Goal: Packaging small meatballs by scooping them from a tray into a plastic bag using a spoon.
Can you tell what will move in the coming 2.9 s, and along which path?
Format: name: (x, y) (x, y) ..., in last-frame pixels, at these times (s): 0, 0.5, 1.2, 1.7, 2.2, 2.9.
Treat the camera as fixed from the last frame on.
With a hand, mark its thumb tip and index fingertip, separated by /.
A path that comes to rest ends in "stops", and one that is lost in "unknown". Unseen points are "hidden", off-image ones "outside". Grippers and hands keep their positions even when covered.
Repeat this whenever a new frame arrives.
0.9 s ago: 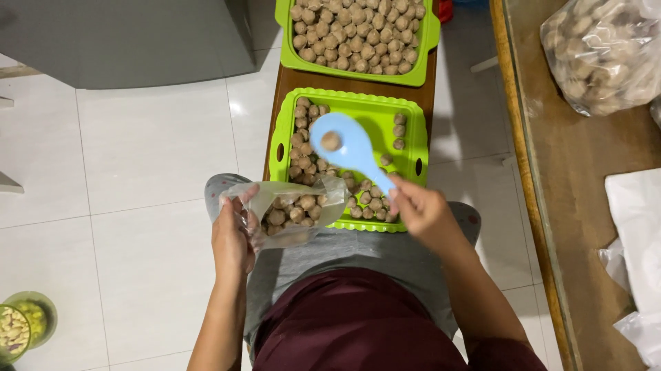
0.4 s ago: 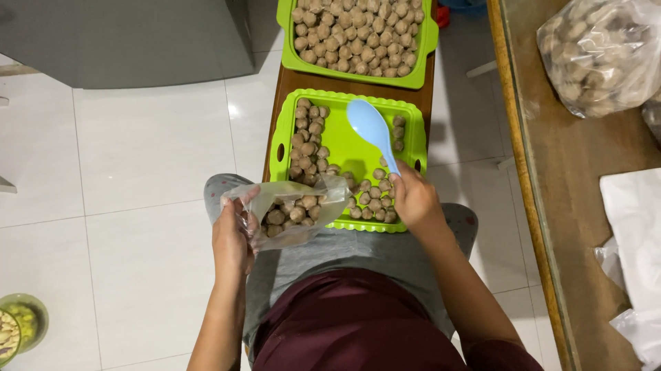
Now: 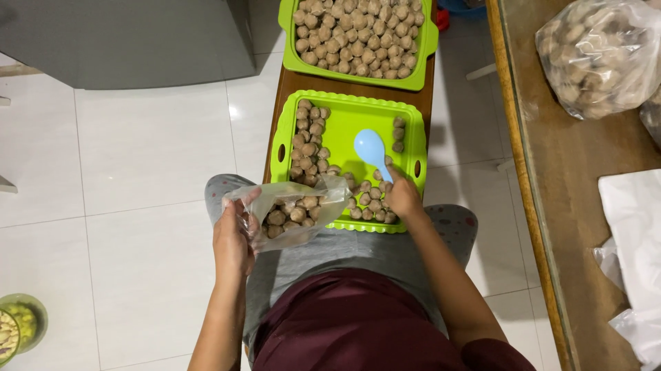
light blue plastic spoon: (378, 161) (372, 175) stops
small clear plastic bag of meatballs: (289, 213) (291, 214) (281, 219) (312, 224) (334, 232) (336, 220)
left hand: (226, 198)/(258, 190) (231, 199)/(261, 192) (233, 215)/(241, 231) (273, 241)/(273, 242) (291, 251)/(295, 250) (316, 214)/(313, 184)
right hand: (389, 183)/(388, 165) (367, 208)/(370, 197) (326, 230)/(321, 237) (376, 222)/(381, 239) (389, 234)/(391, 243) (367, 221)/(356, 207)

